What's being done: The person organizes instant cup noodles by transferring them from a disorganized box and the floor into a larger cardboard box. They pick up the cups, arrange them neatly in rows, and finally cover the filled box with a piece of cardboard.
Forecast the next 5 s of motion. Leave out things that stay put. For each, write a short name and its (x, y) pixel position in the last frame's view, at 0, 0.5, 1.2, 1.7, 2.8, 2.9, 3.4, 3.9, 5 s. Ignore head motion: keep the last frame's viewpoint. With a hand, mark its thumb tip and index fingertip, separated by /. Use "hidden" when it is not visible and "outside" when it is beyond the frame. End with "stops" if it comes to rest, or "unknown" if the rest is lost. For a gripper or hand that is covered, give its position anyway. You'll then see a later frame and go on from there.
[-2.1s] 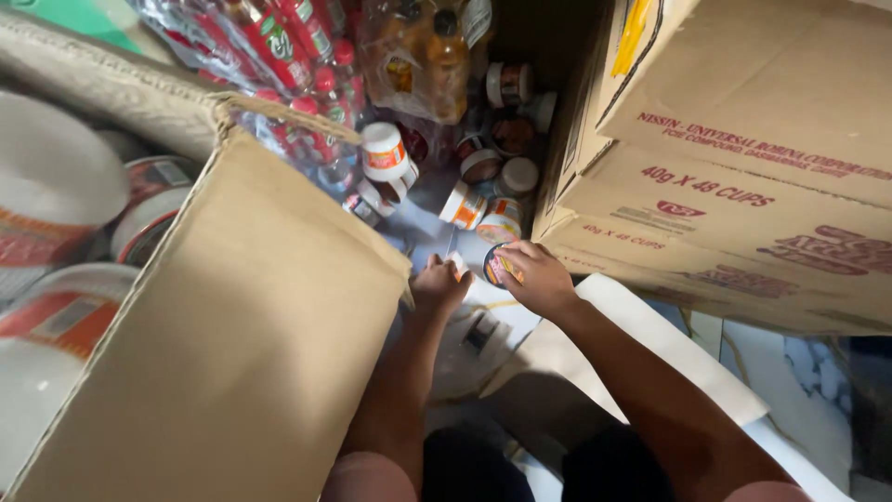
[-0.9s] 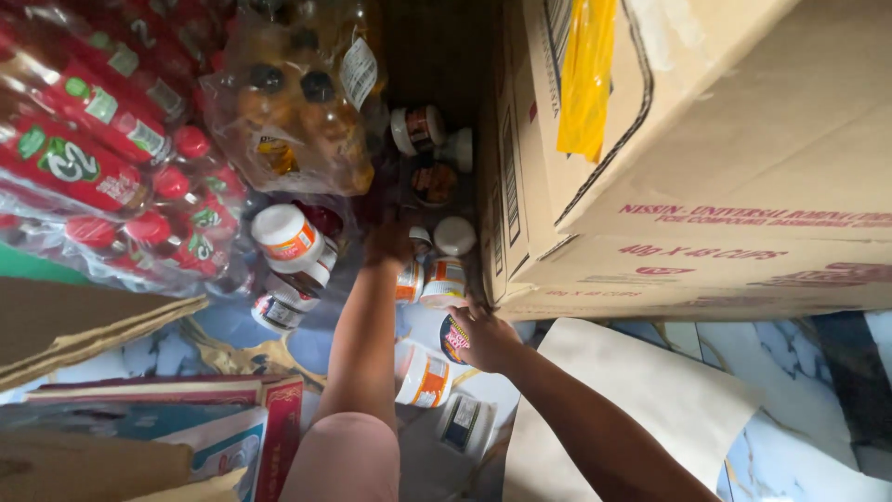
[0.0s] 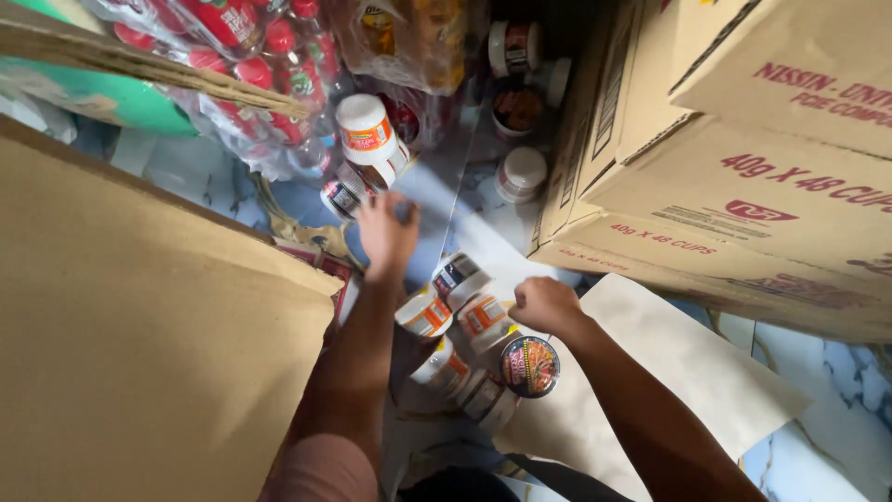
dark-label noodle cup: (459, 280) (444, 329) (453, 317) (513, 357) stops
white noodle cup with orange band: (521, 173) (521, 173) (521, 173) (521, 173) (521, 173) (521, 173) (521, 173) (521, 173) (500, 290)
dark-lid noodle cup: (517, 110) (517, 110) (517, 110) (517, 110) (517, 110) (517, 110) (517, 110) hidden (445, 310)
red-and-black-label noodle cup: (514, 47) (514, 47) (514, 47) (514, 47) (514, 47) (514, 47) (452, 114) hidden hidden
light-blue noodle cup: (552, 81) (552, 81) (552, 81) (552, 81) (552, 81) (552, 81) (552, 81) (482, 175) (469, 254)
orange-label noodle cup: (365, 127) (332, 192) (427, 273) (462, 321) (483, 312) stops
red-and-black-label noodle cup: (386, 163) (364, 223) (442, 417) stops
black-label noodle cup: (343, 197) (343, 197) (336, 279) (422, 346) hidden hidden hidden hidden (459, 363)
left hand: (415, 207)/(399, 198) (358, 194)/(300, 178) (404, 218)/(380, 234) (455, 336)/(453, 293) (483, 153)/(480, 144) (485, 154)/(482, 145) (499, 163)/(493, 144) (511, 176)/(504, 151) (468, 281)/(442, 246)
right hand: (516, 313)/(524, 310) (439, 373)/(442, 315) (460, 358)/(466, 305) (461, 355)/(469, 283) (531, 257)/(527, 229) (526, 264)/(523, 235) (523, 266)/(519, 236) (530, 275)/(533, 254) (506, 335)/(489, 253)

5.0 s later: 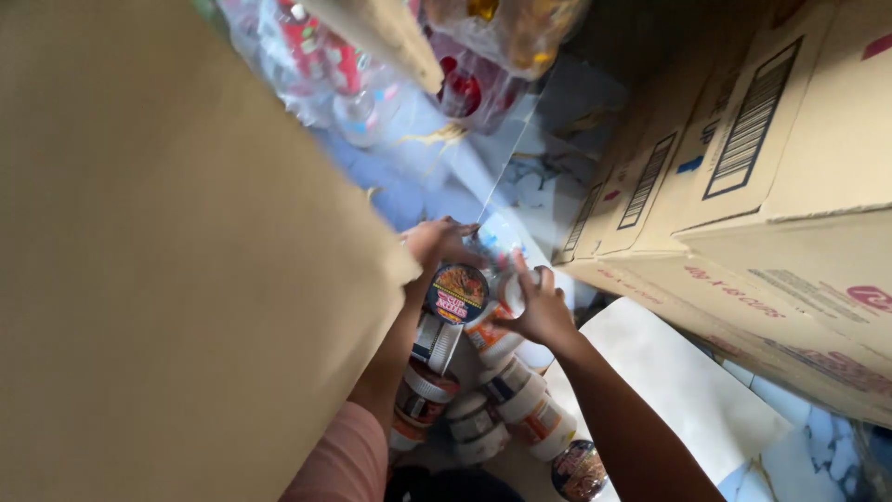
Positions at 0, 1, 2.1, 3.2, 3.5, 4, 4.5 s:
white noodle cup with orange band: (510, 293) (560, 242) outside hidden hidden hidden hidden
dark-lid noodle cup: (459, 293) (504, 268) hidden hidden hidden hidden hidden
red-and-black-label noodle cup: hidden (446, 287) outside hidden hidden hidden hidden
light-blue noodle cup: (495, 244) (460, 183) (460, 183) (460, 183) (460, 183) (369, 232) (352, 358)
orange-label noodle cup: (491, 335) (491, 335) (491, 335) (473, 302) (456, 326) (453, 315) (459, 315)
left hand: (485, 271)/(475, 225) (474, 290)/(469, 245) unknown
right hand: (494, 335)/(516, 254) (547, 270)/(566, 224) unknown

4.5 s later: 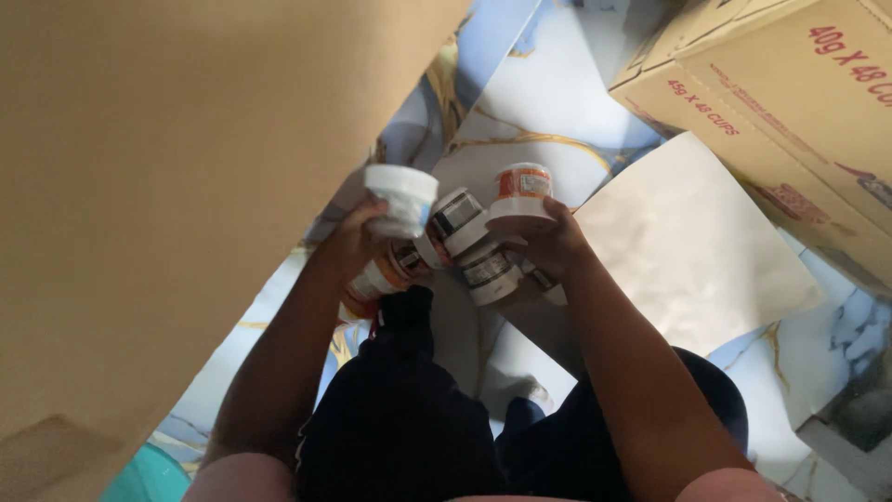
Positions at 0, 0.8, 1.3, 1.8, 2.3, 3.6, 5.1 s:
black-label noodle cup: (489, 273) (489, 273) (489, 273) (489, 273) (489, 273) (489, 273) (505, 232)
orange-label noodle cup: (365, 290) (365, 290) (365, 290) (365, 290) (365, 290) hidden (440, 211)
dark-label noodle cup: (541, 278) (541, 278) hidden hidden hidden hidden (548, 191)
light-blue noodle cup: (399, 199) (461, 199) (696, 98) hidden hidden hidden hidden
orange-label noodle cup: (523, 197) (542, 181) (863, 82) outside outside hidden hidden
black-label noodle cup: (457, 220) (442, 264) hidden hidden hidden hidden hidden
left hand: (380, 202)/(388, 197) (443, 200)/(445, 201) (684, 250)/(697, 49) unknown
right hand: (550, 193)/(501, 207) (571, 203)/(517, 189) outside unknown

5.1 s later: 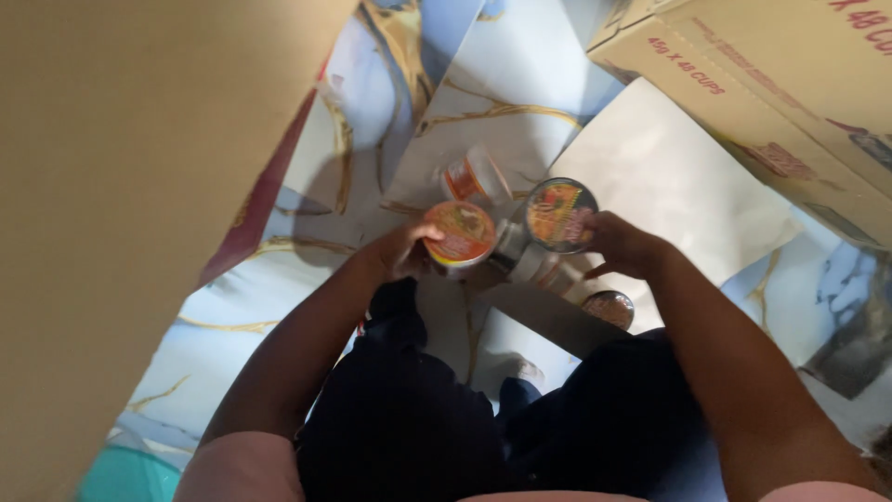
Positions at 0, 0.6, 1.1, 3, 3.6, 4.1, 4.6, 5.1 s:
orange-lid noodle cup: (474, 179) (474, 179) (474, 179) (474, 179) (474, 179) (415, 273) (490, 346) (511, 341)
black-lid noodle cup: (608, 311) (608, 311) (608, 311) (608, 311) (608, 311) (529, 394) (555, 371) (586, 346)
black-label noodle cup: (519, 251) (584, 268) hidden hidden hidden hidden hidden hidden
orange-label noodle cup: (457, 234) (530, 231) outside hidden hidden hidden hidden hidden
orange-label noodle cup: (560, 276) (560, 276) (560, 276) (560, 276) (560, 276) (560, 276) (560, 276) (535, 326)
dark-label noodle cup: (562, 215) (639, 227) outside hidden hidden hidden hidden hidden
left hand: (441, 234)/(463, 218) (511, 219)/(550, 206) unknown
right hand: (590, 220)/(566, 230) (663, 248)/(611, 221) outside unknown

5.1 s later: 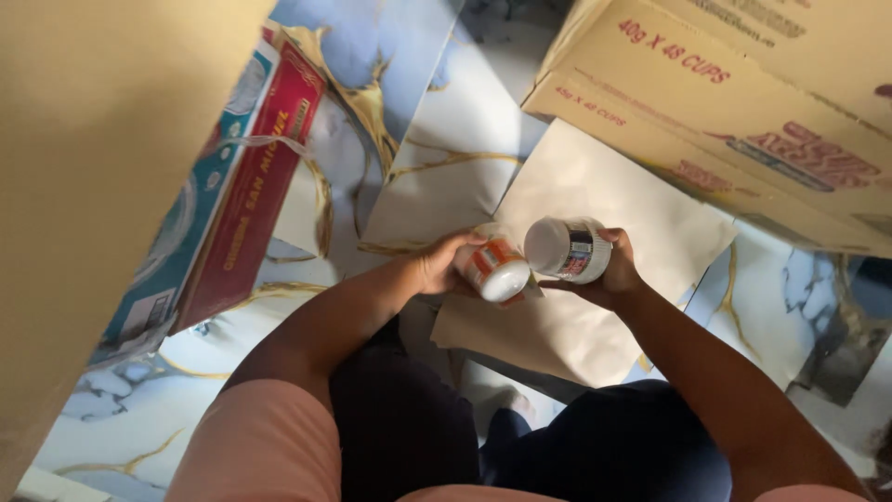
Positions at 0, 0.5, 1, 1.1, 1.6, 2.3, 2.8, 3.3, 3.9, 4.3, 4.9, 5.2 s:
orange-lid noodle cup: (492, 266) (239, 267) hidden hidden hidden hidden hidden hidden hidden hidden hidden hidden
black-lid noodle cup: (567, 250) (755, 191) hidden hidden hidden hidden hidden hidden hidden hidden hidden hidden
orange-label noodle cup: (502, 237) outside hidden hidden hidden hidden hidden hidden hidden hidden hidden hidden
left hand: (481, 232)/(504, 250) (335, 164)/(393, 71) unknown
right hand: (599, 225)/(553, 222) outside unknown

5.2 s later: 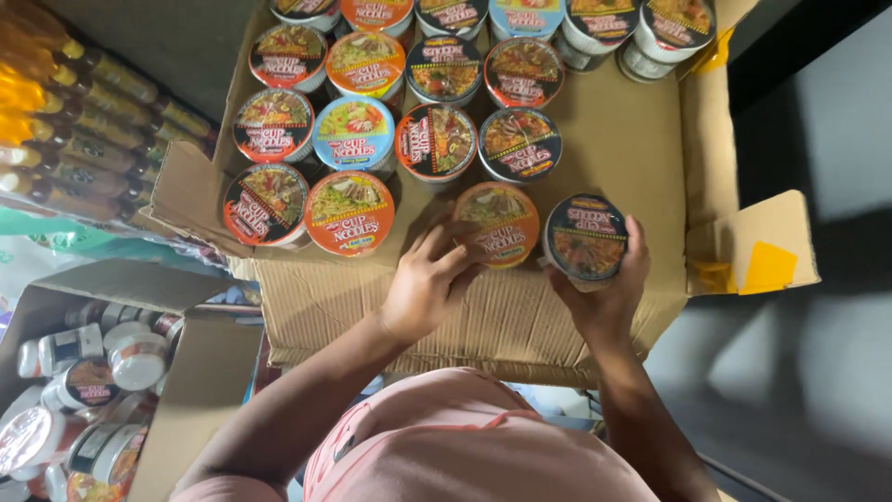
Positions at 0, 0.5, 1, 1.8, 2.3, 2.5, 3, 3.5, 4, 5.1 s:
orange-lid noodle cup: (495, 226) (559, 199) (574, 180) (634, 121) (650, 77) (649, 75) (639, 78) (639, 78) hidden hidden
black-lid noodle cup: (585, 238) (614, 129) (575, 63) (569, 55) (570, 54) (568, 53) (552, 70) hidden hidden hidden
orange-label noodle cup: (31, 438) (31, 438) (31, 438) (31, 438) (31, 438) (31, 438) (31, 438) (31, 438) (31, 438) outside
left hand: (481, 271)/(481, 254) (535, 243)/(534, 222) (550, 223)/(553, 200) (579, 137)/(594, 108) (575, 104)/(589, 85) (571, 105)/(588, 83) (547, 149)/(554, 113) (154, 276)/(132, 254) outside (21, 492)/outside
right hand: (548, 268)/(632, 219) (577, 158)/(641, 114) (572, 105)/(617, 40) (604, 156)/(642, 127) (617, 118)/(649, 79) (608, 121)/(645, 75) (549, 157)/(572, 126) (200, 249)/(192, 232) outside outside/(43, 479)

